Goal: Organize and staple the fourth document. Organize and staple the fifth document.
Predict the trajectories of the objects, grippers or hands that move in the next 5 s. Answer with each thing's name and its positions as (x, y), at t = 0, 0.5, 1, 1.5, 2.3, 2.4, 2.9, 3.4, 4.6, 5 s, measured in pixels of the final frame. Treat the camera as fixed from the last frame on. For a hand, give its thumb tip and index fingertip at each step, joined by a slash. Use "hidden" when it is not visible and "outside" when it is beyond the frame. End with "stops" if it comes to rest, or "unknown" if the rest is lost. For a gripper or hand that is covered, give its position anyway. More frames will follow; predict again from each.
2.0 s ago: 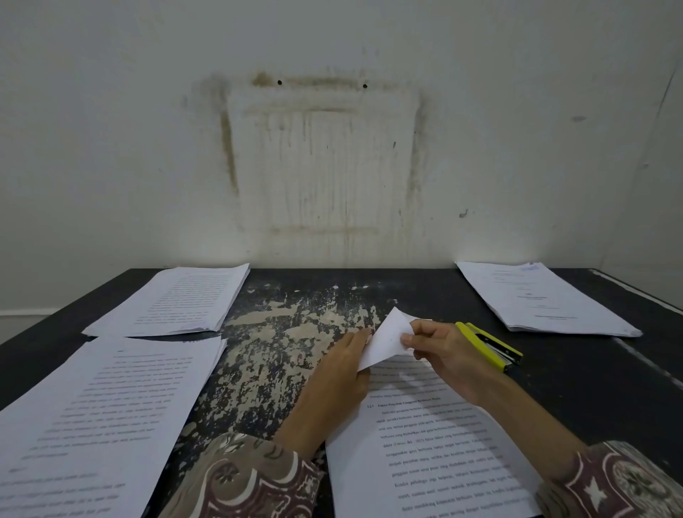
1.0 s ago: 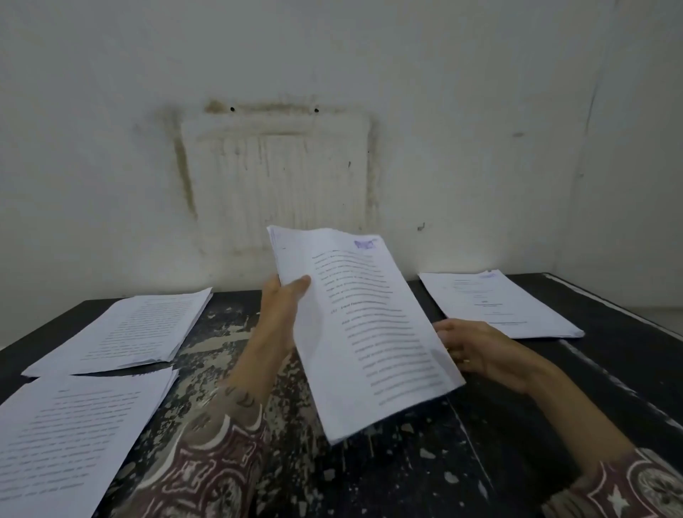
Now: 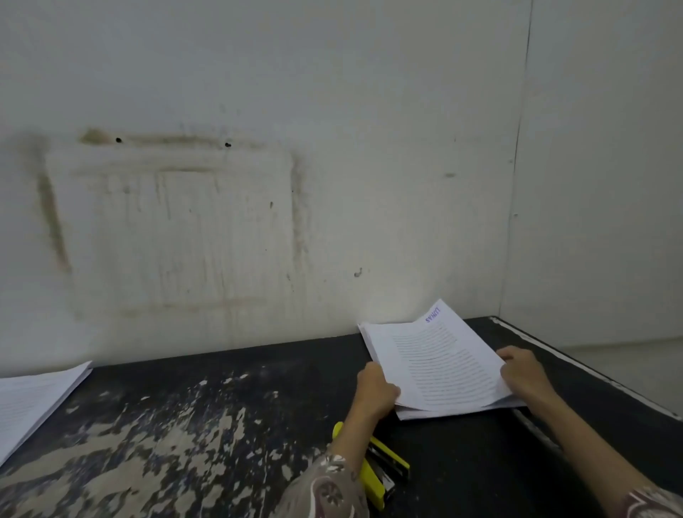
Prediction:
printed paper document: (438, 363) (432, 365) (406, 387) stops
printed paper document: outside outside outside outside outside outside outside outside outside (100, 439)
left hand: (389, 388)/(389, 386) (376, 366)/(370, 371) (237, 388)/(234, 399) outside outside outside outside outside outside (2, 414)/outside
right hand: (513, 371)/(497, 363) (490, 363)/(483, 356) (310, 363)/(305, 368) outside outside outside outside outside (131, 431)/(100, 429) (259, 402)/(244, 412)

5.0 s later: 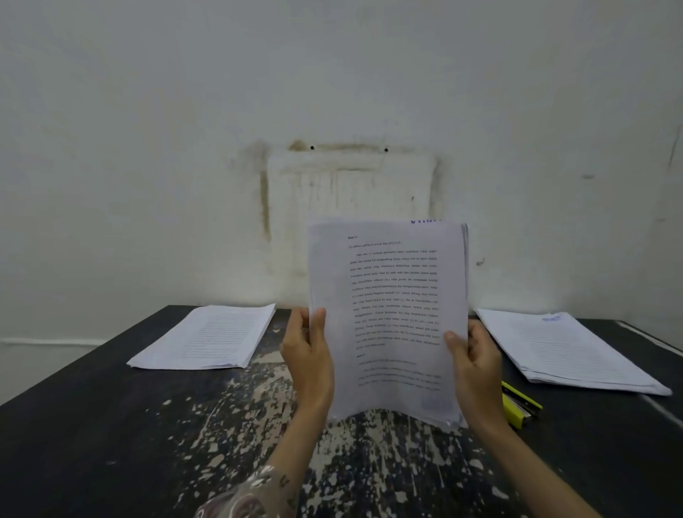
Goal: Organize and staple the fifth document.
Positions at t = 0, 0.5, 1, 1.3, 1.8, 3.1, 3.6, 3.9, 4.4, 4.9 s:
printed paper document: (390, 320) (394, 322) (385, 322) (385, 323) (395, 343) (407, 431) (405, 443) (406, 445) (411, 447) (424, 444)
left hand: (319, 306)/(321, 331) (331, 334)/(338, 349) (321, 338)/(326, 353) (322, 337)/(326, 355) (337, 344)/(337, 354) (355, 369)/(355, 367) (346, 359)/(348, 361) (337, 353)/(346, 362) (332, 347)/(343, 374) (372, 369)/(376, 378)
right hand: (448, 329)/(441, 331) (450, 346)/(435, 346) (448, 350)/(436, 347) (448, 348)/(434, 352) (463, 352)/(451, 351) (347, 324)/(340, 328) (341, 336)/(328, 338) (339, 338)/(324, 341) (346, 342)/(341, 354) (369, 337)/(365, 349)

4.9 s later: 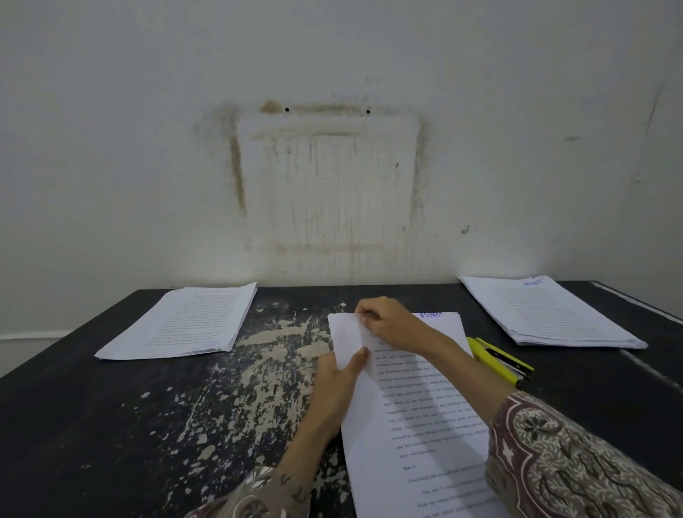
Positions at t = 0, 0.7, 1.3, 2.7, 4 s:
printed paper document: (416, 413) (422, 427) (422, 422) (410, 418) (415, 426)
yellow stapler: (498, 361) (490, 360) (491, 330) (360, 296) (381, 302)
left hand: (368, 346)/(372, 355) (359, 355)/(369, 364) (353, 342)/(365, 357) (360, 332)/(375, 354) (361, 340)/(369, 359)
right hand: (361, 313)/(357, 326) (470, 349)/(483, 343) (484, 309)/(486, 326) (349, 280)/(357, 298) (365, 283)/(366, 295)

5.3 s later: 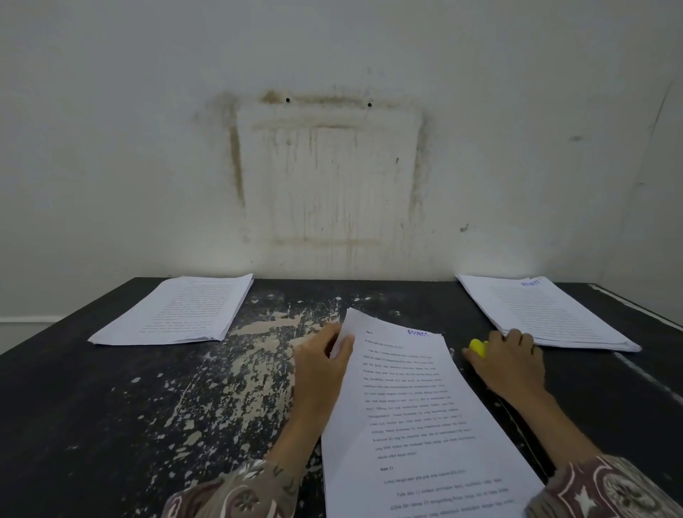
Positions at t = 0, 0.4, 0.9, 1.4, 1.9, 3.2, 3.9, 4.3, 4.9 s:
printed paper document: (411, 417) (424, 432) (423, 433) (423, 435) (419, 426) (410, 377) (385, 434) (401, 444) (433, 469)
yellow stapler: (486, 356) (508, 372) (508, 372) (508, 372) (508, 372) (508, 372) (508, 372) (478, 360) (367, 388)
left hand: (348, 333)/(348, 343) (382, 344)/(374, 358) (390, 356)/(380, 355) (383, 367)/(383, 355) (367, 319)/(379, 303) (362, 313)/(366, 317) (284, 351)/(292, 360) (295, 368)/(304, 374) (331, 388)/(323, 362)
right hand: (466, 340)/(492, 338) (404, 321)/(400, 357) (387, 347)/(378, 352) (388, 346)/(379, 355) (387, 340)/(382, 331) (390, 260)/(384, 268) (450, 341)/(473, 330) (459, 351)/(481, 347) (361, 366)/(374, 376)

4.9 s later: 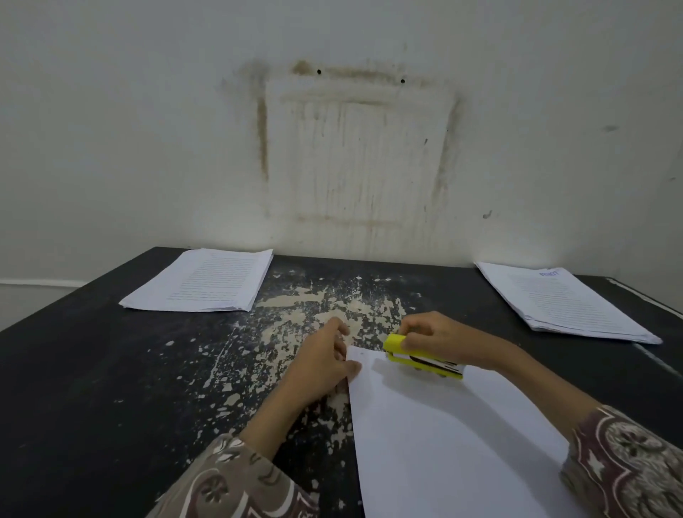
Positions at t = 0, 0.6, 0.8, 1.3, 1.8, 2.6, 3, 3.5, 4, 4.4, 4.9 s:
yellow stapler: (424, 356) (389, 354) (389, 354) (386, 358) (390, 356) (385, 357) (385, 358) (385, 359) (385, 363) (384, 370) (419, 334)
left hand: (361, 361)/(353, 336) (370, 390)/(361, 343) (370, 392)/(359, 342) (372, 395)/(359, 346) (372, 393)/(361, 344) (371, 393)/(361, 345) (371, 394)/(361, 344) (371, 394)/(361, 346) (371, 393)/(359, 347) (373, 393)/(364, 344) (373, 374)/(365, 348)
right hand: (393, 341)/(404, 352) (363, 345)/(382, 358) (362, 346)/(374, 356) (357, 343)/(381, 357) (370, 334)/(384, 360) (364, 349)/(370, 349) (365, 351)/(366, 348) (364, 350)/(365, 338) (366, 366)/(370, 354) (364, 380)/(381, 370) (404, 336)/(404, 319)

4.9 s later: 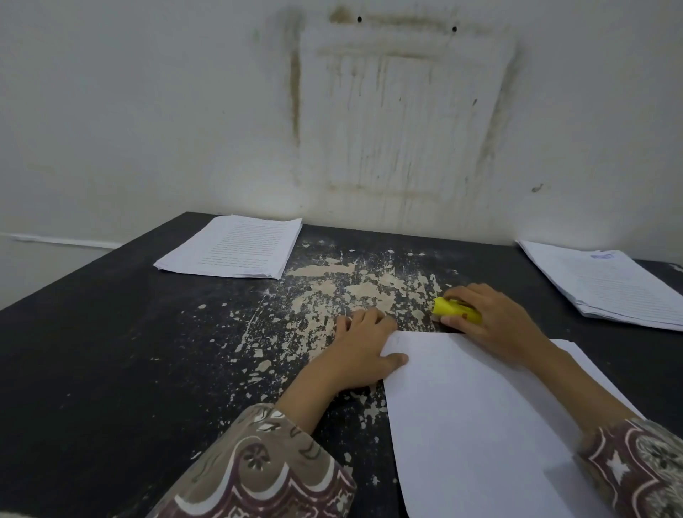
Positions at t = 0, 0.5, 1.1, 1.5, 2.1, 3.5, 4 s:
printed paper document: (504, 422) (499, 420) (493, 420) (493, 416) (490, 382) (419, 371) (401, 372)
yellow stapler: (459, 312) (466, 309) (471, 307) (471, 307) hidden (470, 310) (465, 299)
left hand: (409, 350)/(399, 323) (408, 351)/(399, 320) (407, 351)/(398, 325) (404, 345)/(401, 321) (383, 267)/(389, 274) (306, 356)/(305, 339) (279, 348)/(278, 346)
right hand: (441, 314)/(441, 295) (452, 309)/(448, 298) (454, 343)/(451, 335) (457, 341)/(469, 338) (509, 291)/(517, 307) (457, 314)/(457, 306) (456, 304)/(447, 280)

